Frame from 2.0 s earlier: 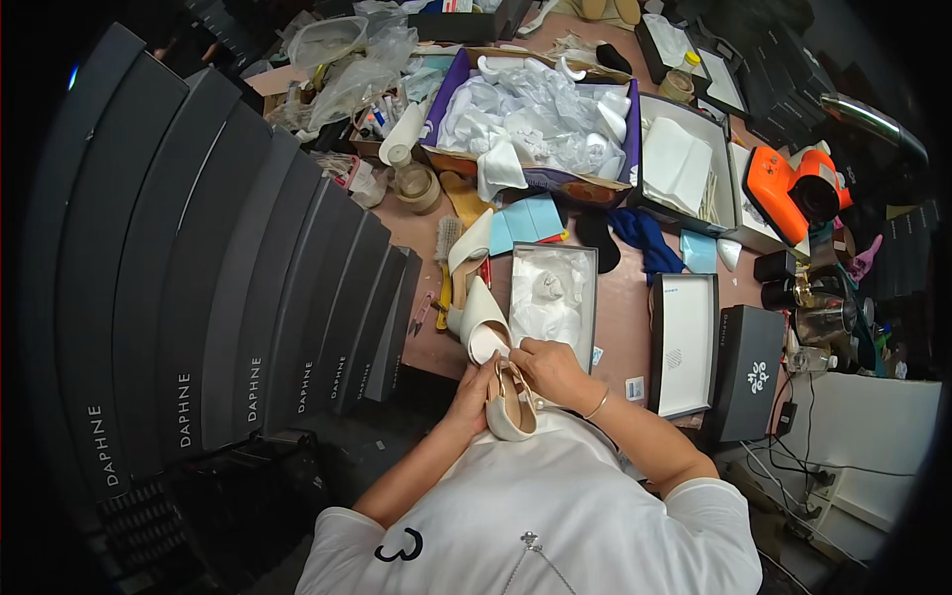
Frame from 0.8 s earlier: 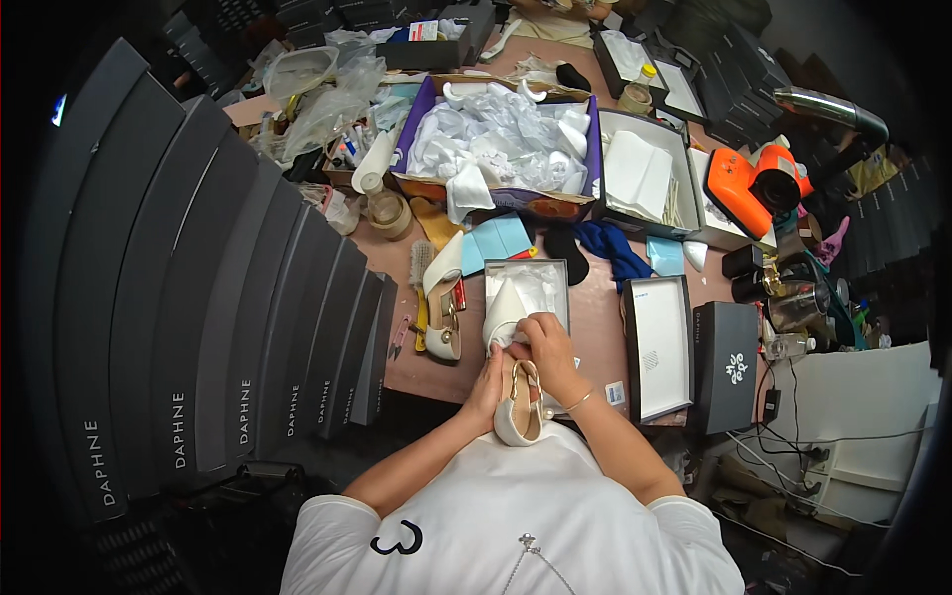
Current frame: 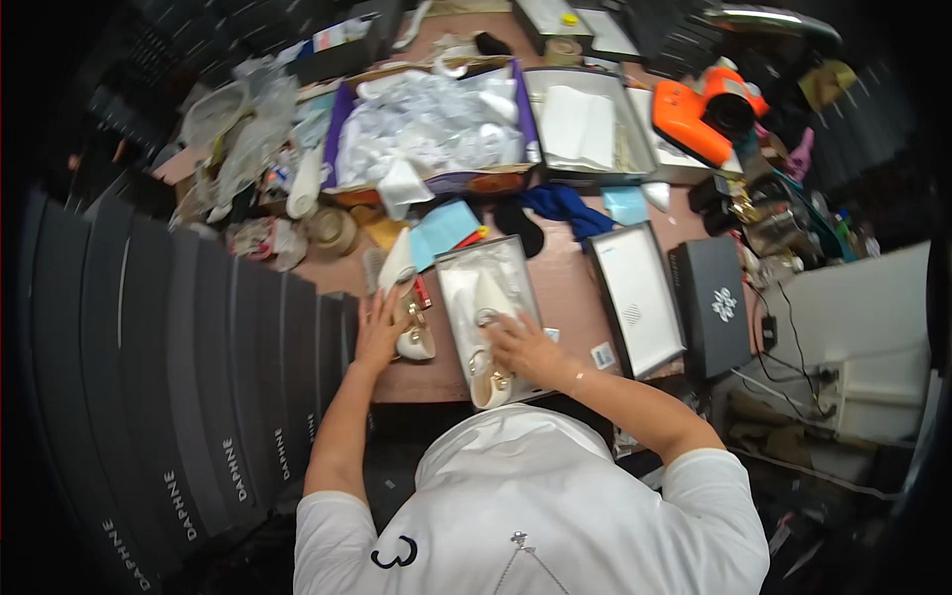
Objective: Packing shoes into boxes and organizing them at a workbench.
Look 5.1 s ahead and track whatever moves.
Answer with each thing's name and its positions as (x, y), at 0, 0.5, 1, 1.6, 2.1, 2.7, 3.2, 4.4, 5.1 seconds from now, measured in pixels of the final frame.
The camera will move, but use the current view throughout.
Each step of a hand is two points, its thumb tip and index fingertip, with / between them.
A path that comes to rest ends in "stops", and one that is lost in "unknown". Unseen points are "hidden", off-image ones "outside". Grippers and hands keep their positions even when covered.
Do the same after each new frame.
white high-heeled shoe: (489, 342) (542, 318) (521, 342) (508, 315) (498, 334) (486, 279) (486, 279) (488, 336) (469, 339)
white high-heeled shoe: (405, 295) (433, 322) (463, 361) (453, 332) (430, 345) (445, 349) (458, 368) (389, 336) (389, 336)
black oblong sponge: (527, 235) (527, 235) (527, 235) (527, 235) (527, 235) (528, 211) (467, 303) (420, 267) (478, 275)
left hand: (396, 331)/(408, 318) (408, 296)/(420, 286) (442, 321)/(463, 315) (438, 327)/(461, 314) (411, 319)/(432, 323) (458, 344)/(451, 333) (478, 363)/(471, 341) (478, 342)/(466, 323) (496, 348)/(479, 330)
right hand: (506, 364)/(494, 350) (529, 277)/(514, 279) (526, 284)/(494, 303) (538, 299)/(496, 315) (500, 308)/(498, 327) (535, 228)/(530, 203) (501, 319)/(474, 305) (421, 259)/(405, 245) (512, 294)/(487, 277)

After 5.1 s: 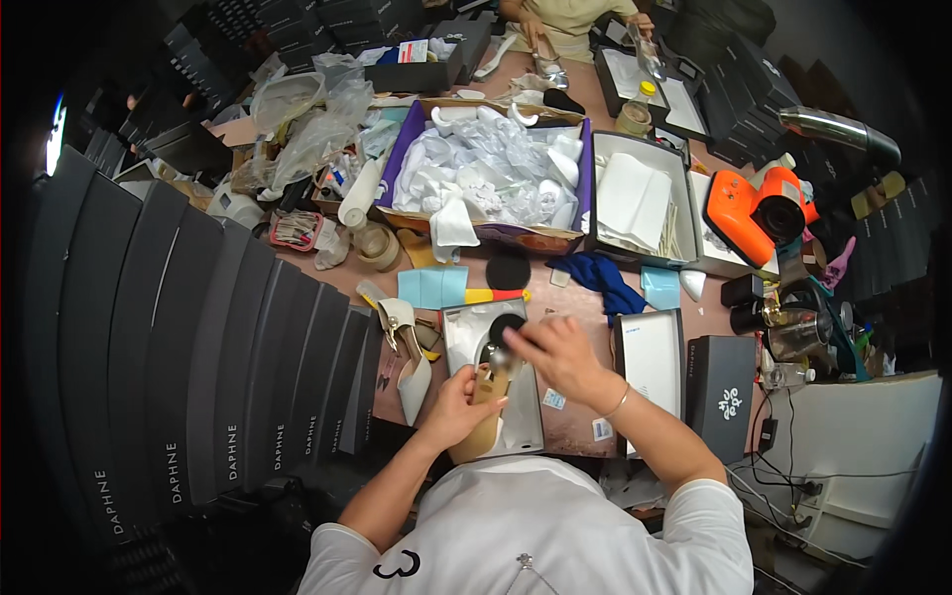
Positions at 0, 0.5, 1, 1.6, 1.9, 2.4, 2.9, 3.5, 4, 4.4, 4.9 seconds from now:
white high-heeled shoe: (485, 394) (500, 405) (491, 388) (501, 389) (500, 387) (497, 385) (494, 388) (485, 408) (477, 398) (478, 427) (463, 453)
black oblong sponge: (507, 332) (509, 379) (559, 338) (536, 362) (532, 362) (531, 362) (527, 362) (512, 382) (563, 348) (559, 359) (559, 359)
left hand: (506, 401)/(494, 379) (492, 414)/(483, 388) (489, 408)/(471, 391) (492, 413)/(476, 395) (491, 414)/(476, 398) (492, 414)/(477, 398) (490, 415)/(476, 399) (487, 422)/(468, 406) (478, 417)/(459, 405) (471, 437)/(460, 427) (466, 416)/(471, 387)
right hand: (534, 356)/(515, 335) (538, 385)/(514, 366) (573, 352)/(564, 324) (523, 381)/(534, 344) (523, 381)/(530, 347) (523, 380)/(530, 349) (524, 380)/(531, 350) (532, 403)/(503, 391) (569, 367)/(555, 345) (494, 402)/(495, 356) (567, 341)/(568, 337)

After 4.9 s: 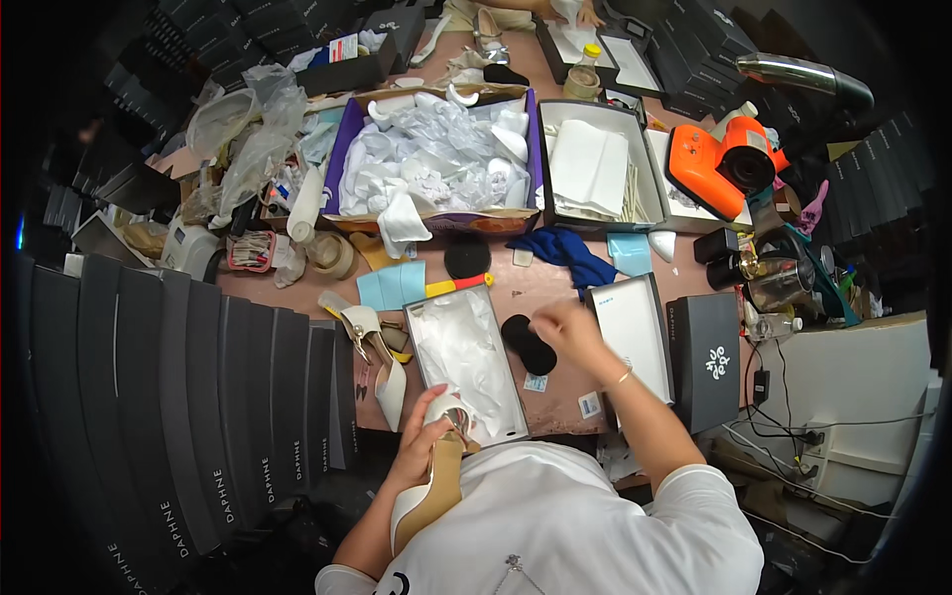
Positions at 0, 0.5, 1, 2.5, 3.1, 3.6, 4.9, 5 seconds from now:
white high-heeled shoe: (436, 469) (458, 465) (468, 471) (451, 472) (443, 473) (435, 472) (417, 432) (416, 443)
black oblong sponge: (528, 345) (528, 345) (528, 345) (528, 345) (516, 403) (477, 425) (558, 339) (558, 339)
dark blue cloth: (567, 254) (561, 266) (528, 464) (604, 294) (618, 288) stops
shoebox lid with white interior: (632, 339) (632, 339) (632, 339) (632, 339) (632, 339) (632, 339) (656, 343) (655, 343)
left hand: (442, 420)/(443, 388) (455, 404)/(467, 385) (490, 428)/(493, 398) (460, 452)/(456, 393) (464, 479)/(445, 396) (455, 480)/(436, 394) (424, 409)/(432, 338) (425, 414)/(425, 344)
right hand: (535, 325)/(536, 320) (584, 277)/(589, 279) (503, 451)/(517, 423) (543, 331)/(547, 312) (537, 420)/(504, 403) (513, 436)/(480, 427) (625, 354)/(633, 328) (615, 336)/(622, 320)

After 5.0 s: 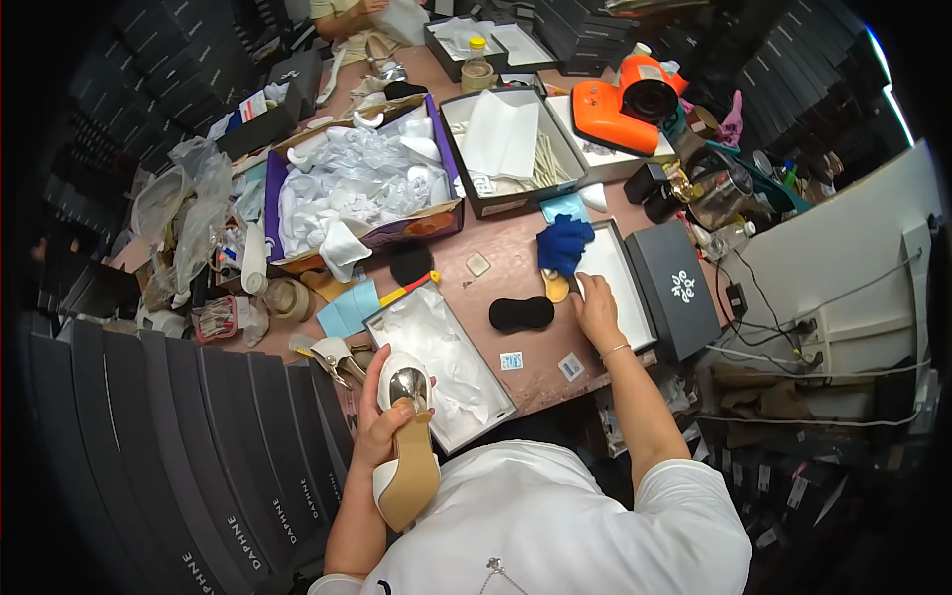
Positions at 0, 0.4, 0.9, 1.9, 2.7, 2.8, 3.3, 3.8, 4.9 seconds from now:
white high-heeled shoe: (408, 440) (442, 442) (473, 428) (465, 441) (470, 448) (466, 442) (452, 440) (438, 431) (426, 421)
black oblong sponge: (521, 312) (521, 312) (521, 312) (521, 312) (521, 312) (521, 312) (521, 312) (521, 312) (444, 416)
yellow and white wiping pad: (555, 286) (547, 260) (502, 374) (516, 402) (491, 423) (489, 392) (500, 413) (488, 276) (500, 254)
left hand: (406, 408)/(390, 346) (441, 427)/(396, 373) (480, 401)/(436, 357) (477, 433)/(445, 384) (479, 429)/(440, 377) (480, 429)/(441, 376) (466, 440)/(434, 376) (433, 432)/(420, 365) (406, 392)/(388, 353)
right hand: (574, 294)/(575, 276) (542, 272)/(546, 259) (512, 380)/(499, 362) (529, 405)/(497, 398) (510, 421)/(475, 415) (507, 411)/(472, 405) (507, 398)/(470, 388) (493, 295)/(478, 269) (485, 403)/(452, 398)

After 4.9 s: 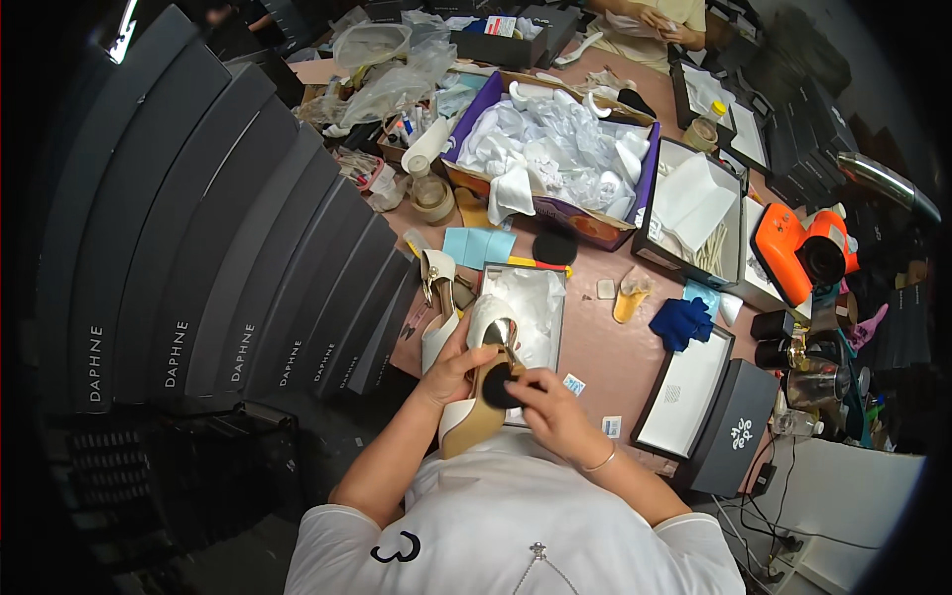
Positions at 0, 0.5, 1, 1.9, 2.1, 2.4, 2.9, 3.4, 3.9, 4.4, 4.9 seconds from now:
white high-heeled shoe: (483, 379) (492, 347) (530, 345) (533, 351) (533, 351) (534, 350) (499, 365) (479, 352) (645, 375) (636, 368) (614, 396)
white high-heeled shoe: (440, 305) (440, 305) (443, 293) (471, 349) (477, 347) (478, 343) (465, 336) stops
black oblong sponge: (503, 387) (612, 362) stops
thin white shoe bag: (528, 309) (528, 309) (528, 309) (528, 309) (528, 309) (528, 309) (528, 309) (528, 309) (547, 298) (528, 204) (519, 354)
left hand: (489, 345)/(496, 304) (486, 305)/(502, 276) (463, 314)/(447, 304) (457, 352)/(490, 354) (456, 335)/(492, 351) (459, 334)/(493, 345) (455, 322)/(470, 310) (462, 325)/(471, 309) (529, 244)/(533, 244) (505, 244)/(498, 237) (489, 362)/(506, 353)
right hand: (538, 402)/(518, 378) (520, 388)/(519, 346) (534, 380)/(531, 362) (540, 397)/(524, 373) (545, 387)/(527, 363) (544, 387)/(527, 363) (517, 378)/(500, 354) (496, 443)/(504, 371) (665, 450)/(644, 389) (678, 443)/(643, 393) (669, 487)/(630, 424)

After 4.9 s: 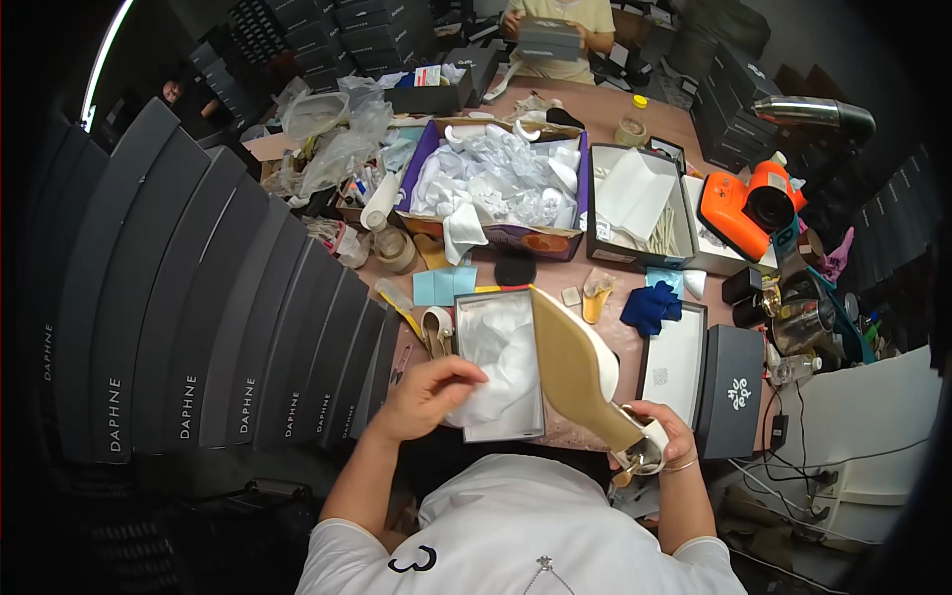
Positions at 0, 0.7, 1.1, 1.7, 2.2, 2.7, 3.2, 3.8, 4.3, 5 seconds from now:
white high-heeled shoe: (591, 384) (572, 363) (576, 418) (563, 421) (553, 396) (495, 418) (536, 393) (566, 395) (576, 386) (571, 401)
thin white shoe bag: (491, 364) (489, 330) (491, 309) (489, 308) (522, 324) (517, 309) (503, 320) (531, 328) (651, 373) (609, 392)
left hand: (467, 378)/(480, 367) (488, 409)/(491, 380) (490, 346)/(495, 327) (466, 332)/(460, 327) (458, 344)/(459, 333) (477, 359)/(500, 359) (454, 341)/(456, 324) (533, 345)/(531, 336) (504, 363)/(513, 348) (561, 466)/(579, 460)
right hand: (669, 453)/(614, 406) (615, 402)/(582, 369) (643, 454)/(601, 419) (641, 455)/(595, 421) (569, 422)/(561, 382) (521, 490)/(527, 422) (581, 426)/(559, 388) (599, 426)/(580, 388) (568, 401)/(568, 374) (591, 402)/(573, 380)

